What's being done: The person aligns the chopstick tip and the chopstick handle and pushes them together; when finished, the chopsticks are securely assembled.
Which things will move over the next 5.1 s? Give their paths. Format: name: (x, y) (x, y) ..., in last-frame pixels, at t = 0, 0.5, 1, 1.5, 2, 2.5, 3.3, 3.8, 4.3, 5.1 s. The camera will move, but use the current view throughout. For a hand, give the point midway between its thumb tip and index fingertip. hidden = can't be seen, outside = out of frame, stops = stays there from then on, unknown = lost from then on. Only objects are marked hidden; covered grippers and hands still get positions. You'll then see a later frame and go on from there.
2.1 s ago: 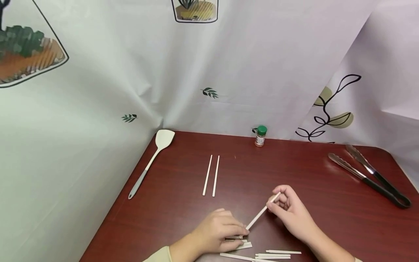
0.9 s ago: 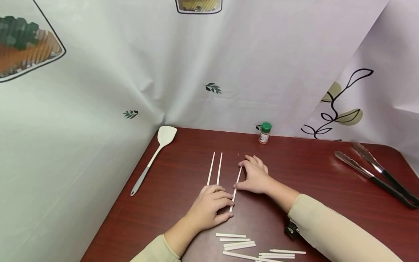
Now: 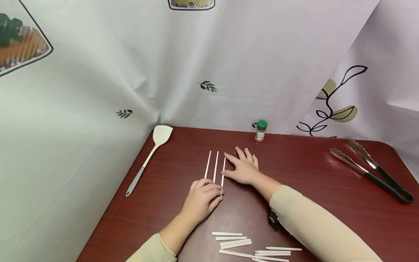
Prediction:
white chopstick tip: (284, 249) (284, 249) (284, 249) (284, 249) (284, 249) (284, 249) (284, 249) (263, 249) (275, 247) (274, 243)
left hand: (221, 198) (219, 195) (219, 194) (218, 194) (226, 203) (236, 221) (238, 238) stops
right hand: (221, 163) (221, 162) (221, 161) (222, 161) (235, 177) (255, 213) (259, 249) (259, 254) (258, 259) (260, 250)

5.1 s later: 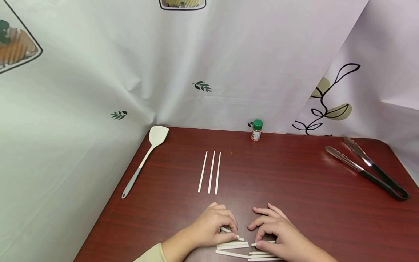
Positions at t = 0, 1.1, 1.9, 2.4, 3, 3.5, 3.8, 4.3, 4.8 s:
white chopstick handle: (227, 231) hidden (236, 229) (236, 229) (236, 227) (233, 222) (234, 224) (248, 237) (249, 230)
white chopstick tip: (268, 242) (271, 228) (261, 233) (261, 232) (260, 231) (261, 221) (263, 216) (266, 211) (260, 202)
left hand: (234, 240) (238, 226) (242, 234) (244, 234) (244, 234) (241, 227) (241, 228) (249, 249) (249, 245)
right hand: (255, 250) (255, 230) (251, 234) (251, 235) (252, 235) (258, 224) (264, 217) (268, 205) (264, 194)

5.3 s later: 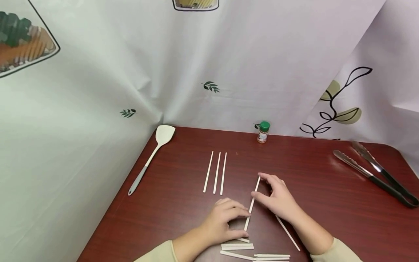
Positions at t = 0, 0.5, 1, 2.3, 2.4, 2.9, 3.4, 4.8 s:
white chopstick handle: (249, 217) (242, 214) (240, 207) (232, 189) stops
white chopstick tip: (256, 189) (247, 187) (242, 183) (234, 167) stops
left hand: (248, 228) (243, 226) (239, 220) (229, 203) (228, 203) (227, 199) (227, 196) (242, 243)
right hand: (254, 185) (243, 187) (238, 182) (229, 180) (229, 180) (226, 177) (228, 175) (269, 255)

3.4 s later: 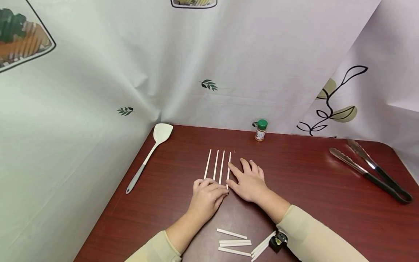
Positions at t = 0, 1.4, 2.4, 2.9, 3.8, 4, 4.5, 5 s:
white chopstick handle: (232, 234) (232, 234) (235, 241) (237, 235) (249, 235) stops
white chopstick tip: (283, 226) (283, 226) (289, 229) (285, 231) (277, 242) (277, 243) (275, 242) (275, 238)
white chopstick handle: (234, 242) (234, 242) (234, 242) (243, 241) hidden hidden hidden hidden
left hand: (225, 194) (240, 240) (235, 246) (239, 240) (250, 241) stops
right hand: (226, 173) (266, 252) (271, 225) (269, 230) (262, 239) stops

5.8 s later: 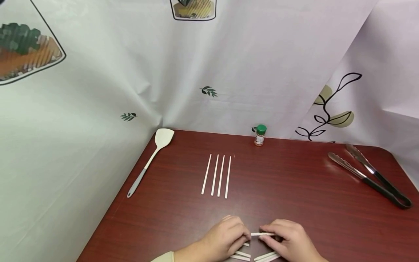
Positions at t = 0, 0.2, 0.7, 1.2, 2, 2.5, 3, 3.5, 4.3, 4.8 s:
white chopstick handle: (244, 234) (244, 235) (245, 236) (245, 237) (243, 234) (243, 221) (249, 217) (249, 211) (245, 203) (243, 201)
white chopstick tip: (270, 234) (269, 236) (269, 238) (269, 240) (273, 234) (272, 219) (272, 203) (263, 188) (247, 180) (245, 178)
left hand: (247, 241) (247, 240) (249, 242) (249, 243) (251, 238) (242, 226) (246, 226) (247, 226) (246, 215) (244, 212)
right hand: (259, 239) (259, 241) (257, 245) (256, 247) (261, 238) (272, 224) (274, 200) (264, 182) (242, 178) (241, 180)

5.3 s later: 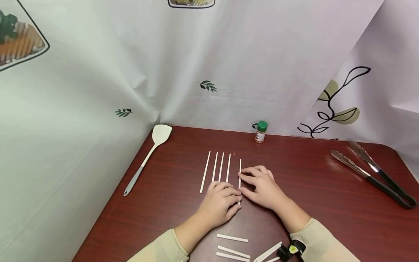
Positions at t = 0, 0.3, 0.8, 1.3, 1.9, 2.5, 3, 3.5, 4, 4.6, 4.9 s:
white chopstick handle: (239, 194) (237, 189) stops
white chopstick handle: (232, 238) (232, 238) (232, 238) (232, 238) (232, 238) (232, 238) (232, 238) (235, 243) (235, 239) (239, 233) (238, 225)
white chopstick tip: (268, 251) (268, 251) (268, 251) (268, 251) (268, 251) (268, 251) (268, 251) (265, 256) (267, 251) (266, 229) (266, 229)
left hand: (239, 205) (236, 203) (235, 200) (234, 198) (237, 205) (243, 230) (242, 239) (241, 243) (240, 242) (238, 234) (237, 226)
right hand: (237, 183) (236, 183) (235, 183) (234, 183) (239, 179) (254, 209) (260, 256) (260, 261) (259, 257) (261, 234) (260, 234)

